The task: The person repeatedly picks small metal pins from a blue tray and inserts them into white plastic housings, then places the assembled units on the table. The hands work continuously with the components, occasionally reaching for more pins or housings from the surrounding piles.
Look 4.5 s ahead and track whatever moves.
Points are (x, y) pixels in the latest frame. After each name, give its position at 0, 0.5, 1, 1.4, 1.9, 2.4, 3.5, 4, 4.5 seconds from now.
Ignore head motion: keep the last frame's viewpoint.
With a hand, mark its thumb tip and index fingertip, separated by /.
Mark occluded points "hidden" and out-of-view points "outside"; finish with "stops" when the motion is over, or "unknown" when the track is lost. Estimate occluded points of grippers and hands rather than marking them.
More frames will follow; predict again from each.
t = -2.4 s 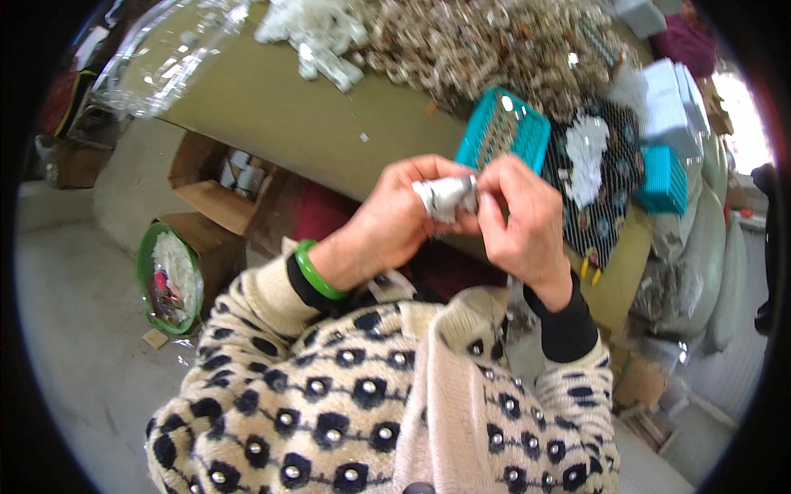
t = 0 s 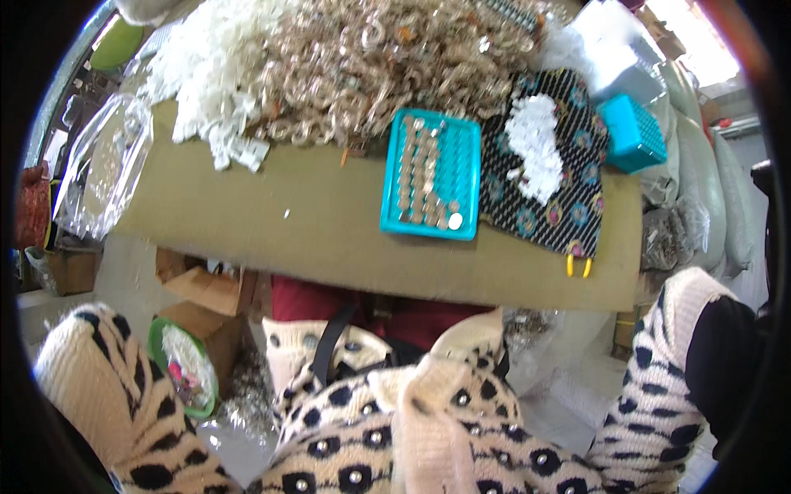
coiled wire light string with small circuit board: hidden hidden hidden hidden hidden hidden (419, 210) (436, 213) (426, 228)
left hand: outside outside (84, 392)/(61, 237) (305, 151)/(301, 142) (314, 37)/(331, 15) outside (405, 218)/(409, 199) (418, 226)/(421, 210) (398, 219)/(412, 227)

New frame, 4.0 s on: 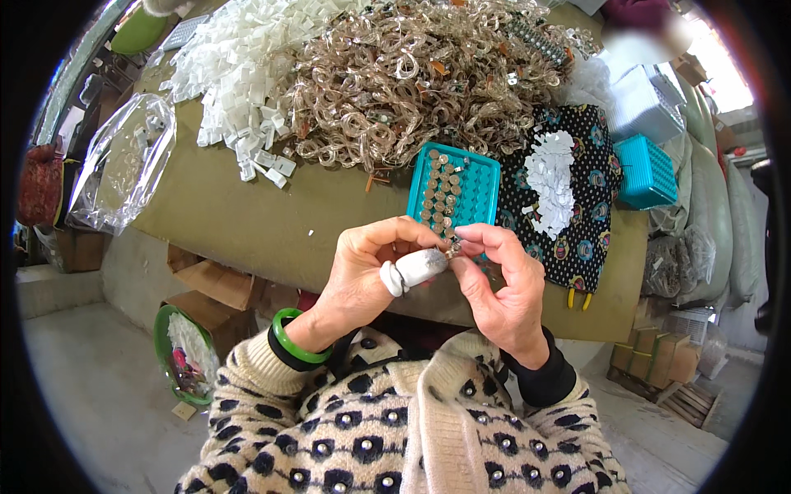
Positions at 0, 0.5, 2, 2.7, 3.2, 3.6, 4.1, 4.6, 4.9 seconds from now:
coiled wire light string with small circuit board: (452, 248) (442, 263) (416, 287) (430, 266) (434, 257) (432, 265) (411, 261) hidden hidden
white hinged plastic battery housing: hidden hidden hidden (406, 241) (405, 234) (409, 241) (397, 241) (400, 254) (380, 240)
left hand: (435, 261)/(439, 245) (418, 256)/(430, 262) (258, 183)/(268, 164) (410, 276)/(416, 216) (399, 260)/(413, 224) (402, 275)/(406, 245) (399, 274)/(392, 242) (400, 261)/(386, 241) (368, 258)/(382, 228)
right hand: (453, 262)/(460, 244) (454, 268)/(458, 262) (425, 292)/(427, 282) (432, 273)/(438, 267) (447, 269)/(449, 256) (443, 268)/(445, 261) (427, 268)/(422, 261) (423, 266)/(426, 262) (411, 266)/(419, 267)

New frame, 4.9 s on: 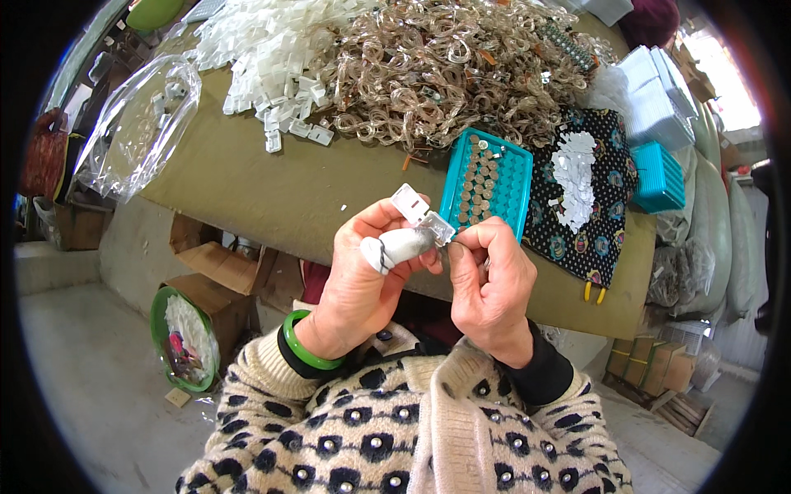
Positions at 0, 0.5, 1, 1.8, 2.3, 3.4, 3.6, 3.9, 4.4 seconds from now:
white hinged plastic battery housing: (424, 216) (407, 214) (454, 270) (442, 258) (453, 245) (471, 240) (471, 239) (473, 240) (455, 247)
left hand: (414, 232)/(425, 204) (396, 231)/(410, 199) (430, 282)/(438, 260) (443, 266)/(441, 253) (445, 265)/(450, 242) (462, 270)/(463, 234) (463, 271)/(463, 234) (461, 270)/(462, 238) (448, 261)/(444, 246)
right hand: (451, 245)/(461, 246) (444, 255)/(437, 251) (443, 269)/(435, 253) (501, 234)/(509, 223) (517, 239)/(520, 235) (484, 261)/(488, 242) (477, 262)/(485, 247) (475, 263)/(479, 251) (499, 227)/(503, 217)

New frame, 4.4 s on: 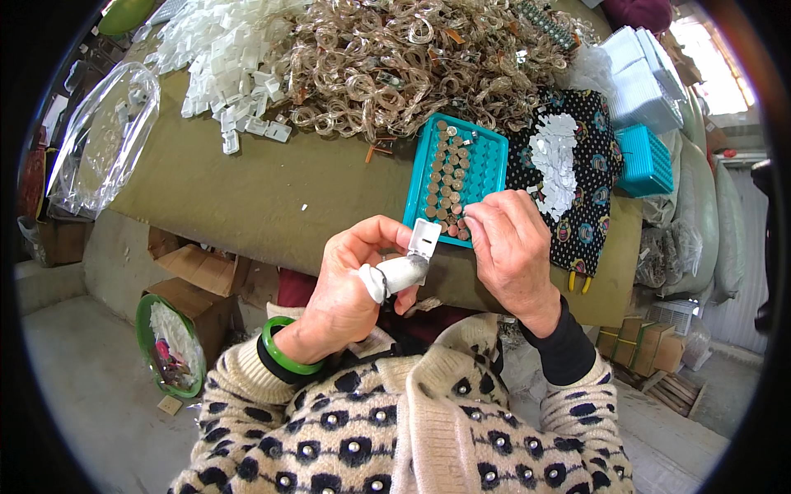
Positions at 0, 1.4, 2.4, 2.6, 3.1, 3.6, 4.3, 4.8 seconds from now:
white hinged plastic battery housing: (423, 245) (434, 231) (426, 249) (432, 251) (426, 264) (429, 264) (416, 261) (423, 268)
left hand: (416, 260)/(412, 243) (406, 249)/(419, 230) (398, 250)/(412, 233) (404, 255)/(412, 235) (401, 256)/(409, 244) (415, 257)/(420, 253) (386, 263)/(403, 235) (402, 268)/(420, 244)
right hand: (473, 219)/(476, 208) (439, 251)/(444, 242) (446, 230)/(442, 217) (443, 235)/(442, 222) (410, 275)/(419, 240) (405, 267)/(426, 242) (531, 192)/(535, 190) (476, 261)/(479, 258)

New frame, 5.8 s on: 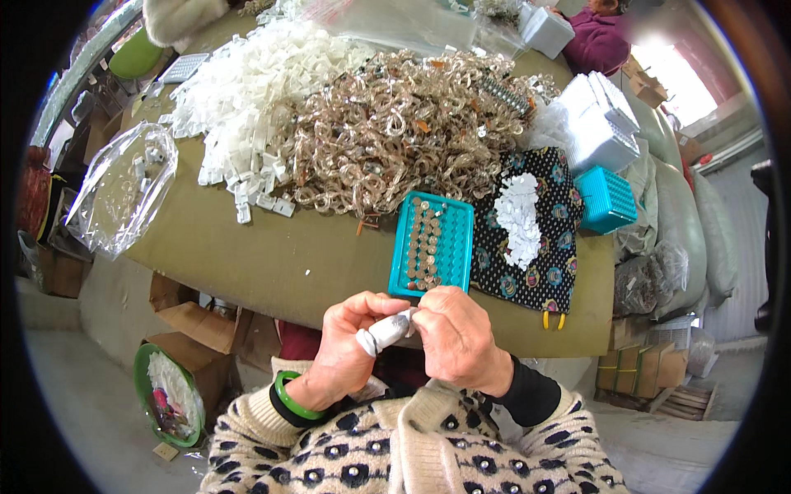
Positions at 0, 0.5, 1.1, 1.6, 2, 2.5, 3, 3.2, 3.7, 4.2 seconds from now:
white hinged plastic battery housing: (410, 321) (392, 298) (386, 298) (381, 298) (365, 280) (330, 273) (345, 285) (346, 289) (348, 300) (351, 312)
coiled wire light string with orange circuit board: hidden hidden hidden (472, 78) (382, 230) (387, 274) (389, 276) (392, 284) (395, 299) (404, 319)
left hand: (398, 321)/(399, 305) (378, 296)/(392, 283) (381, 292)/(391, 279) (377, 292)/(389, 280) (357, 250)/(383, 250) (369, 268)/(370, 245) (367, 281)/(374, 268) (360, 290)/(374, 283) (367, 295)/(382, 300) (377, 315)/(376, 321)
right hand: (420, 319)/(420, 315) (434, 223)/(435, 217) (443, 67)/(442, 56) (478, 66)/(470, 70) (399, 215)/(388, 198) (402, 276)/(397, 243) (397, 279)/(400, 258) (400, 285)/(407, 272) (408, 299)/(399, 290) (411, 302)/(407, 297)

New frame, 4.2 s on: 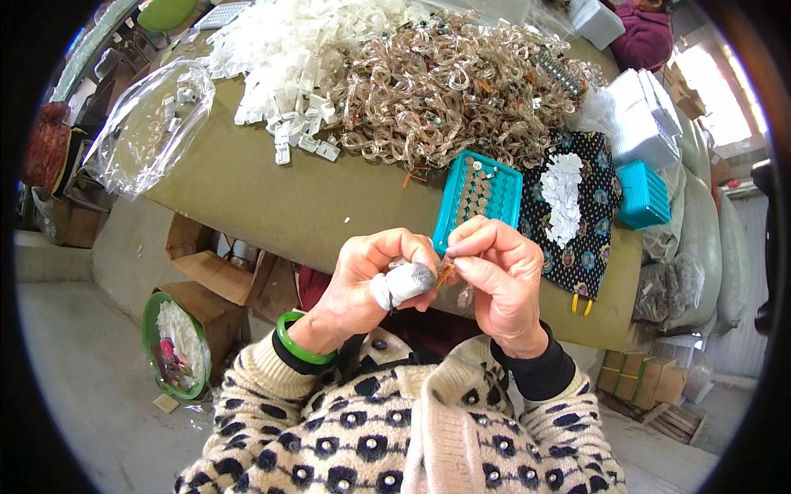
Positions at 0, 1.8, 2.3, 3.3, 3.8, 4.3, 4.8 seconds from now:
white hinged plastic battery housing: (398, 263) (294, 183) (395, 239) (402, 235) (400, 245) (390, 241) (393, 250)
coiled wire light string with orange circuit board: (452, 277) (438, 269) (458, 259) (476, 286) (475, 297) (463, 294) (451, 292)
white hinged plastic battery housing: hidden (323, 159) (427, 217) (435, 217) (441, 224) (430, 220) (418, 224)
left hand: (427, 268)/(422, 276) (318, 174)/(312, 169) (423, 235)/(428, 216) (416, 238)/(428, 208) (431, 258)/(430, 227) (427, 244)/(420, 224) (411, 236)/(415, 224)
right hand: (459, 260)/(456, 255) (433, 251)/(431, 243) (448, 246)/(453, 238) (461, 249)/(466, 239) (458, 253)/(459, 248) (454, 260)/(449, 245) (446, 245)/(452, 243)

